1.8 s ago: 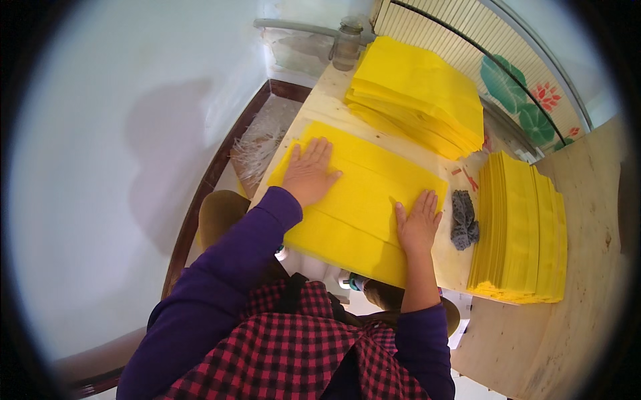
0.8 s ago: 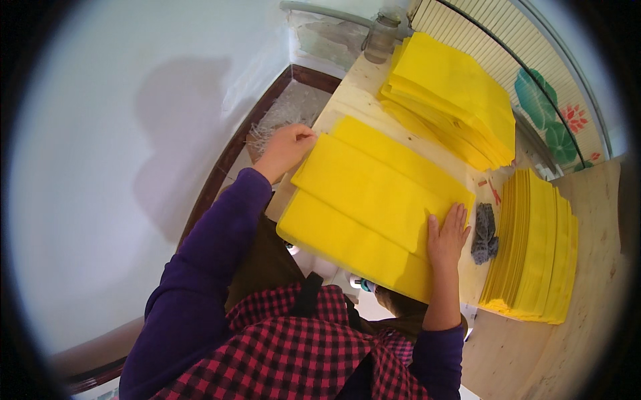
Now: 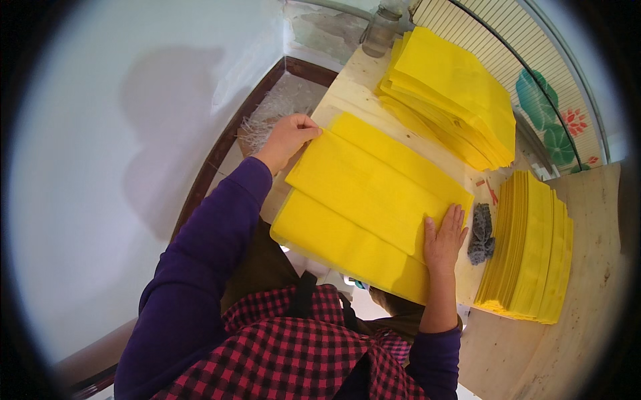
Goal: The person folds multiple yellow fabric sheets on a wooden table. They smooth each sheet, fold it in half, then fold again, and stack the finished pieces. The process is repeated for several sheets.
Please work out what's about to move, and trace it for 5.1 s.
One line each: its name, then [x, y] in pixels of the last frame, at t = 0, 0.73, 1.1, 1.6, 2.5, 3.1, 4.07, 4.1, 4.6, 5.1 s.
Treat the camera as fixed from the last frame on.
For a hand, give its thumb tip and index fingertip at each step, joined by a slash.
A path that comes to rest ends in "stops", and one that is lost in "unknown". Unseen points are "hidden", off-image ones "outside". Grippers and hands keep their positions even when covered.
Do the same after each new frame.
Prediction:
folded yellow fabric bundle: [369, 192] [369, 191] [353, 190] [367, 188] [376, 193] [371, 191] [366, 186] [367, 186] [513, 145] [500, 172]
left hand: [319, 130]/[318, 131] [323, 130]/[320, 132] [320, 129]/[319, 131] [319, 130]/[317, 131] [356, 160]/[346, 128] [345, 164]/[338, 133] [293, 143]/[283, 114] [293, 142]/[282, 112] [500, 194]/[498, 119] [485, 200]/[488, 178]
right hand: [427, 219]/[455, 205] [423, 216]/[452, 197] [346, 167]/[377, 140] [400, 214]/[436, 201] [404, 210]/[431, 198] [404, 208]/[432, 197] [394, 184]/[399, 176] [398, 185]/[402, 177] [524, 199]/[530, 170] [469, 215]/[468, 202]

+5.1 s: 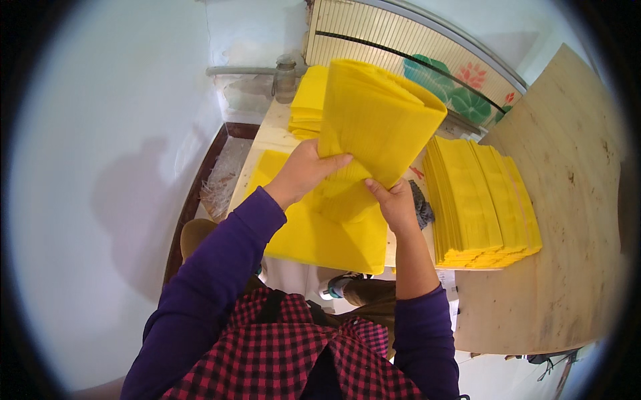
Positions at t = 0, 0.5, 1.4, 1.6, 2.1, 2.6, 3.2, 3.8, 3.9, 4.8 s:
folded yellow fabric bundle: [369, 138] [368, 145] [417, 169] [468, 181] [518, 203] [509, 208] [509, 207] [514, 204] stops
left hand: [350, 157]/[354, 144] [351, 166]/[354, 150] [389, 146]/[394, 136] [442, 157]/[444, 148] [501, 166]/[500, 162] [496, 170]/[494, 167] [495, 168]/[479, 152] [498, 226]/[512, 220] [498, 230]/[509, 224] [504, 242]/[514, 234]
right hand: [366, 181]/[363, 173] [359, 191]/[356, 184] [413, 268]/[408, 262] [453, 273]/[450, 266] [519, 258]/[512, 259] [517, 244]/[512, 251] [512, 249]/[508, 252] [505, 252]/[501, 253] [506, 252]/[501, 252] [508, 249]/[505, 247]

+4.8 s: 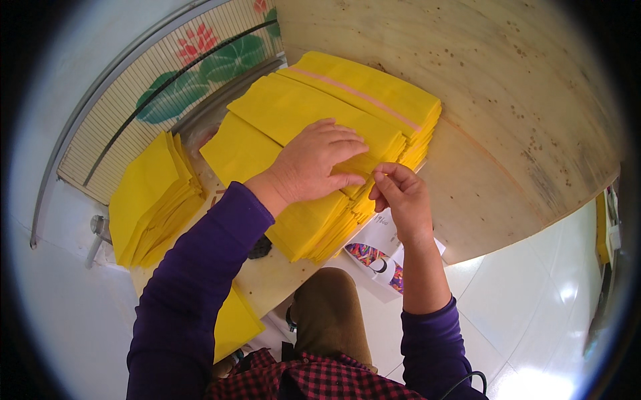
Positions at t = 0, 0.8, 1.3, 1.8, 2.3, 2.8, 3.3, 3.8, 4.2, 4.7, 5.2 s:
left hand: [356, 176]/[362, 149] [353, 114]/[354, 106] [356, 116]/[355, 110] [343, 119]/[341, 101] [323, 117]/[321, 103] [298, 117]/[312, 101] [264, 109]/[277, 87] [262, 86]/[257, 70] [266, 77]/[268, 71] [258, 69]/[266, 73] [255, 65]/[266, 71]
right hand: [377, 172]/[371, 172] [411, 150]/[408, 145] [391, 133]/[395, 117] [386, 124]/[392, 119] [389, 132]/[390, 121] [399, 140]/[393, 123] [405, 142]/[396, 126] [404, 141]/[401, 130] stops

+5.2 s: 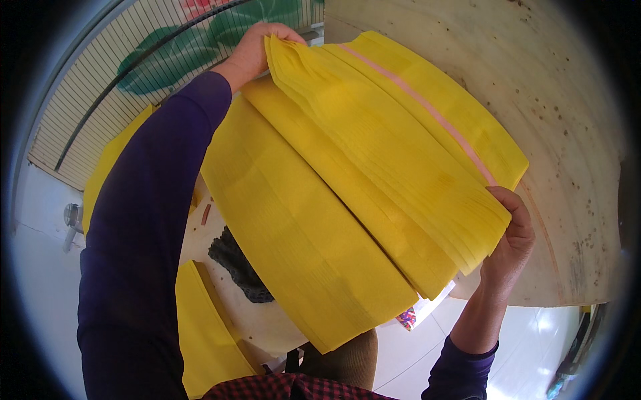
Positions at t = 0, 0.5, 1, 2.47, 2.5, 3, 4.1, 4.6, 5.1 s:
folded yellow fabric bundle: [393, 142] [383, 158] [366, 119] stops
stack of flat yellow fabric sheets: [200, 335] [200, 335] [200, 335] [200, 335] [200, 335] [200, 335] [183, 334] stops
left hand: [290, 31]/[305, 42] [279, 40]/[292, 38] [217, 50]/[231, 38] [128, 355]/[123, 342] [131, 358]/[127, 345] [150, 382]/[142, 373] [154, 359]/[154, 356] [153, 358]/[151, 355] [135, 345]/[132, 328]
right hand: [486, 204]/[489, 195] [487, 213]/[491, 195] [502, 291]/[518, 221] [391, 335]/[410, 301] [362, 343]/[370, 317] [268, 267]/[267, 257] [222, 333]/[221, 327] [223, 325]/[218, 313] [241, 348]/[243, 317]

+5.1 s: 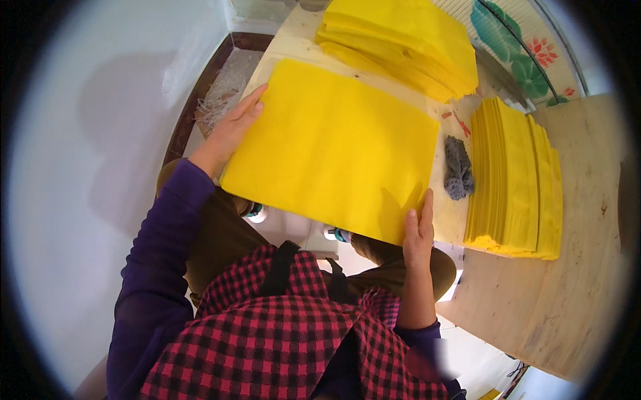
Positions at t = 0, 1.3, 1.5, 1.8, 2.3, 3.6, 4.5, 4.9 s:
left hand: [260, 106]/[266, 90] [259, 62]/[277, 60] [263, 64]/[275, 61] [271, 72]/[283, 68] [277, 82]/[285, 65] [282, 100]/[288, 93] [277, 138]/[283, 131] [281, 118]/[285, 111]
right hand: [412, 211]/[428, 192] [430, 197]/[441, 185] [428, 200]/[439, 185] [426, 202]/[435, 188] [426, 200]/[432, 191] [422, 161]/[424, 153] [420, 182]/[419, 171] [422, 173]/[424, 163]

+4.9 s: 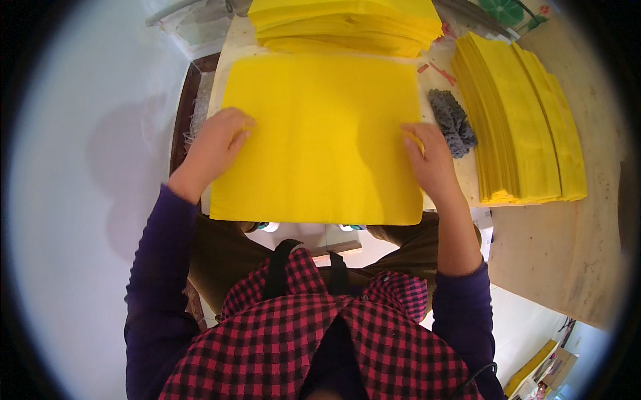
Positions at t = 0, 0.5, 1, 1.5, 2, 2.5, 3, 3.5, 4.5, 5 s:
left hand: [244, 133]/[246, 125] [235, 126]/[238, 116] [236, 127]/[240, 121] [230, 134]/[233, 127] [233, 137]/[237, 128] [248, 175]/[253, 153] [247, 178]/[251, 156] [247, 180]/[251, 159] [343, 182]/[364, 164] [383, 185]/[397, 165]
right hand: [409, 141]/[408, 129] [413, 136]/[412, 126] [409, 140]/[408, 129] [407, 142]/[406, 131] [406, 147]/[406, 139] [416, 188]/[420, 172] [403, 181]/[405, 158] [396, 184]/[399, 162] [439, 204]/[439, 199] [438, 145]/[443, 133]

